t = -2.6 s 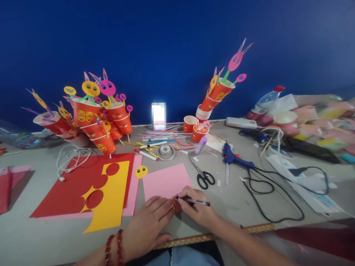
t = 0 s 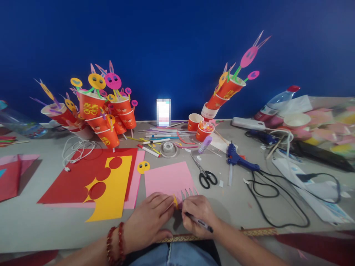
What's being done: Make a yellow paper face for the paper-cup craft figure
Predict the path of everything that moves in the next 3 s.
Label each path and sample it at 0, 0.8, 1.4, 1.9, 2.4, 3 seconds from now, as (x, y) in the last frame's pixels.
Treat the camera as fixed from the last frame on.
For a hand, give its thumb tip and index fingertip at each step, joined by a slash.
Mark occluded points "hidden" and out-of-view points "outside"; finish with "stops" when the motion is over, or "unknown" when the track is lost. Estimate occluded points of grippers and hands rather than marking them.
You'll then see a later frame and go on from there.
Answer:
black marker pen: (198, 221) (190, 187) (191, 190) (191, 190) (193, 189) (203, 218)
right hand: (185, 215)/(185, 219) (182, 191)/(182, 194) (181, 192)/(181, 196) (181, 192)/(180, 196) (183, 192)/(182, 195) (188, 203)/(181, 201)

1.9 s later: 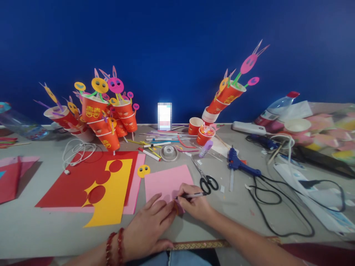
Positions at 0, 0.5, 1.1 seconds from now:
black marker pen: (191, 195) (193, 195) (204, 225)
left hand: (175, 250)/(178, 211) (174, 249)/(178, 211) (175, 241)/(179, 212)
right hand: (181, 197)/(181, 201) (183, 197)/(182, 200) (188, 209)/(181, 207)

